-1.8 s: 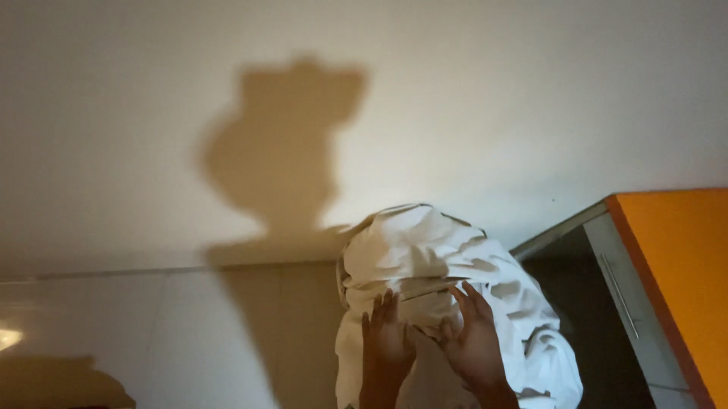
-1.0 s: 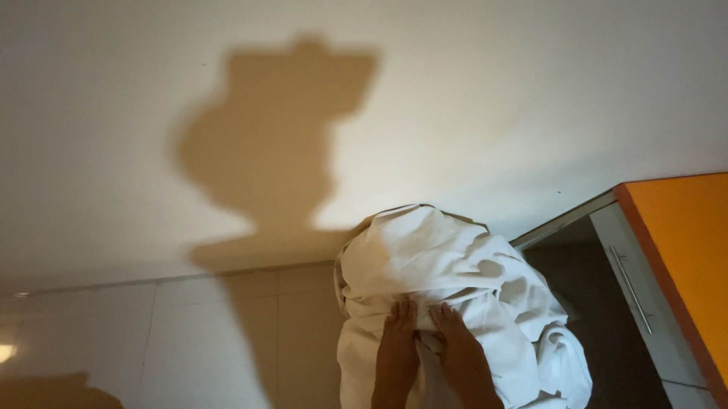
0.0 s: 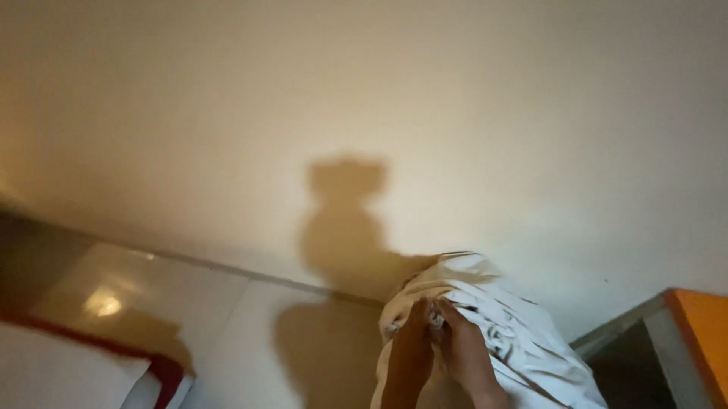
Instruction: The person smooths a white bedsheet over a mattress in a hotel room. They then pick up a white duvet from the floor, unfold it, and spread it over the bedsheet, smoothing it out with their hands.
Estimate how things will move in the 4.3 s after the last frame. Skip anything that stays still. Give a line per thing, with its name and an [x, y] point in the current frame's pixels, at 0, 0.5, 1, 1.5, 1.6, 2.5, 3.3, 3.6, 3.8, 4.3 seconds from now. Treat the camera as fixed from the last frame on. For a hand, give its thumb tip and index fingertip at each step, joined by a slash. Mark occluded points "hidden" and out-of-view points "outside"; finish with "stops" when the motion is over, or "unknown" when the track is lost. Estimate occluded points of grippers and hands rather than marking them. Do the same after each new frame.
white bedsheet: [472, 335] [437, 355] [460, 363] [481, 331] [481, 331] [458, 328] [465, 344] [437, 349] [408, 348] [325, 368]
left hand: [427, 329]/[428, 302] [355, 344]/[355, 322] [358, 340]/[351, 312] [419, 322]/[411, 296] [433, 320]/[424, 298] [443, 340]/[434, 319] [424, 344]/[421, 331] [379, 341]/[378, 331] [346, 342]/[345, 334] [272, 359]/[273, 348]
right hand: [438, 328]/[437, 299] [372, 342]/[369, 320] [375, 347]/[370, 318] [457, 315]/[449, 293] [472, 312]/[465, 292] [463, 335]/[462, 316] [447, 339]/[441, 319] [391, 340]/[385, 320] [353, 345]/[352, 323] [287, 350]/[282, 332]

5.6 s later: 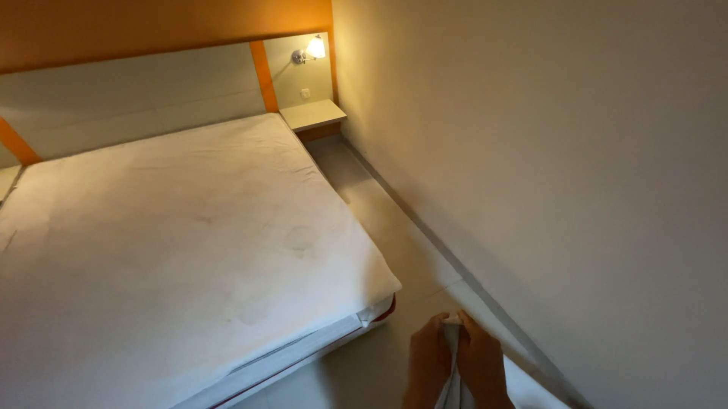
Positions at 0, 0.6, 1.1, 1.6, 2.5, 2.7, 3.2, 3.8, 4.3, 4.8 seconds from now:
white bedsheet: [455, 384] [401, 370] [398, 341] [364, 284] [264, 263] [259, 265] [277, 313] stops
left hand: [446, 331]/[447, 315] [380, 309]/[383, 297] [375, 287]/[377, 278] [323, 225]/[324, 219] [191, 180]/[200, 179] [195, 185]/[198, 184] [198, 189]/[192, 188] [188, 195]/[189, 188] [175, 224]/[174, 210] [169, 262]/[175, 247]
right hand: [462, 327]/[462, 310] [396, 313]/[396, 296] [392, 287]/[391, 277] [335, 227]/[339, 218] [213, 185]/[216, 183] [212, 192]/[215, 190] [215, 191]/[220, 185] [201, 196]/[208, 185] [194, 226]/[205, 216] [202, 263]/[216, 262]

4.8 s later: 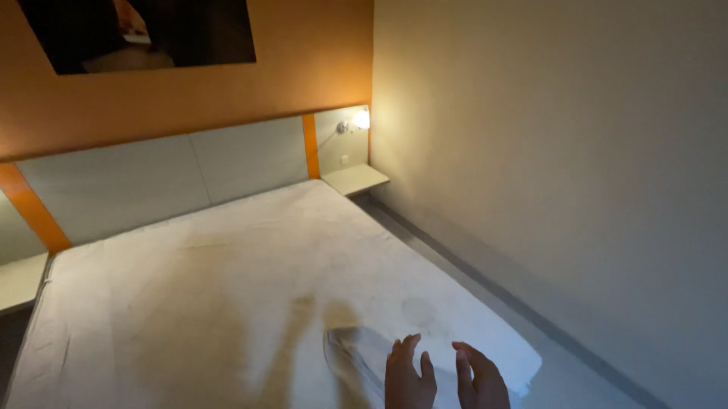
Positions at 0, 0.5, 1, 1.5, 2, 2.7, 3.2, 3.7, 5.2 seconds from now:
left hand: [424, 355]/[415, 337] [439, 393]/[428, 369] [383, 377]/[373, 348] [383, 375]/[376, 346] [416, 353]/[407, 330] [402, 347]/[392, 326] [395, 350]/[388, 328] [399, 355]/[393, 332] outside
right hand: [460, 354]/[459, 349] [478, 399]/[481, 383] [412, 404]/[425, 377] [415, 406]/[432, 379] [445, 373]/[457, 344] [433, 355]/[440, 328] [428, 363]/[430, 341] [425, 367]/[431, 344] outside

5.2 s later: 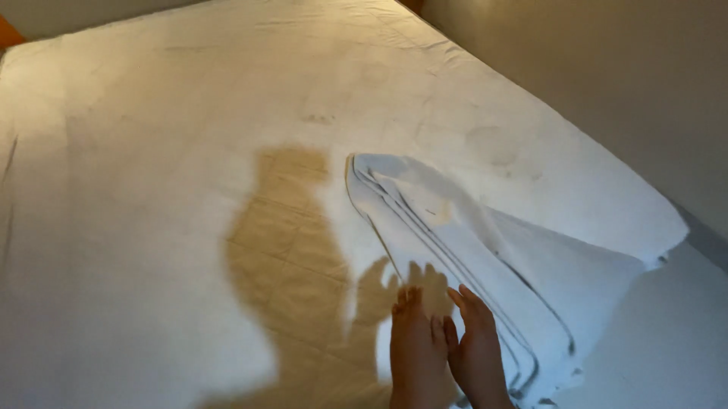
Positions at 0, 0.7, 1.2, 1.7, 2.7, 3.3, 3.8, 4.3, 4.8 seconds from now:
white bedsheet: [495, 278] [486, 306] [509, 308] [506, 281] [493, 272] [503, 276] [475, 296] [446, 318] [439, 305]
left hand: [434, 315]/[415, 287] [435, 295]/[418, 269] [427, 289]/[413, 267] [432, 290]/[406, 264] [428, 273]/[411, 256] [420, 286]/[411, 279] [357, 292]/[352, 287] [333, 311]/[323, 290] [370, 331]/[359, 302]
right hand: [447, 320]/[453, 291] [436, 308]/[442, 292] [437, 306]/[442, 289] [433, 291]/[439, 275] [433, 285]/[440, 264] [426, 293]/[429, 266] [362, 315]/[361, 294] [341, 335]/[339, 312] [391, 332]/[394, 305]

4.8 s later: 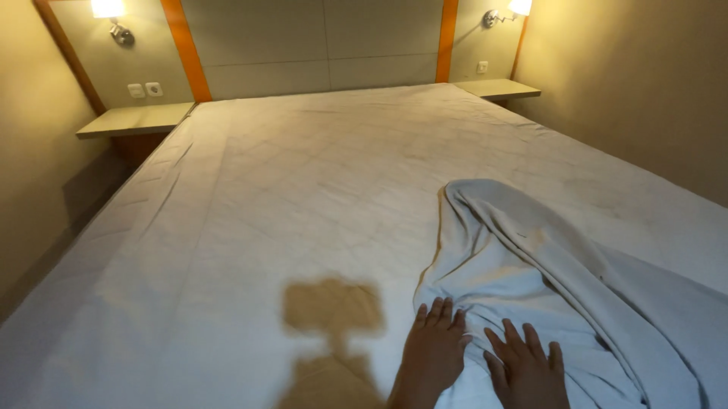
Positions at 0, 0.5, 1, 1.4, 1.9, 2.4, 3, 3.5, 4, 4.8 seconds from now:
white bedsheet: [557, 307] [545, 300] [460, 307] [470, 315] [481, 313] [476, 307] [460, 306] [437, 297] [437, 309] [448, 302]
left hand: [470, 338]/[458, 309] [433, 318]/[435, 307] [330, 313]/[338, 301] [330, 321]/[333, 306] [389, 335]/[374, 306] [394, 342]/[386, 318] [335, 314]/[337, 294] [291, 307]/[290, 288] [333, 342]/[310, 311] [329, 337]/[319, 310]
right hand: [489, 356]/[492, 331] [450, 330]/[452, 305] [343, 323]/[344, 302] [339, 336]/[343, 300] [411, 361]/[418, 326] [416, 355]/[415, 335] [340, 313]/[342, 296] [293, 309]/[296, 301] [367, 372]/[372, 325] [348, 360]/[350, 330]

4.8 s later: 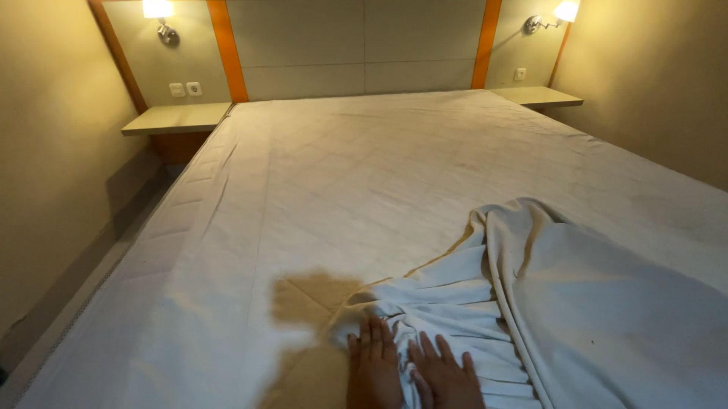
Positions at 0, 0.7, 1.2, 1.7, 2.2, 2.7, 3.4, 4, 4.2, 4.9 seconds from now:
white bedsheet: [523, 318] [488, 314] [487, 310] [496, 323] [497, 322] [498, 323] [507, 328] [530, 333] [531, 332] [557, 341]
left hand: [393, 350]/[382, 321] [278, 334]/[277, 298] [277, 317]/[276, 297] [340, 321]/[334, 294] [361, 333]/[356, 306] [367, 337]/[359, 311] [401, 356]/[378, 327] [519, 372]/[497, 330] [542, 377]/[517, 337] [563, 368]/[544, 340]
right hand: [416, 374]/[414, 343] [287, 353]/[287, 318] [284, 339]/[288, 312] [348, 321]/[350, 301] [379, 333]/[380, 308] [377, 338]/[375, 316] [420, 365]/[417, 331] [544, 347]/[548, 327] [545, 354]/[543, 332] [582, 348]/[576, 335]

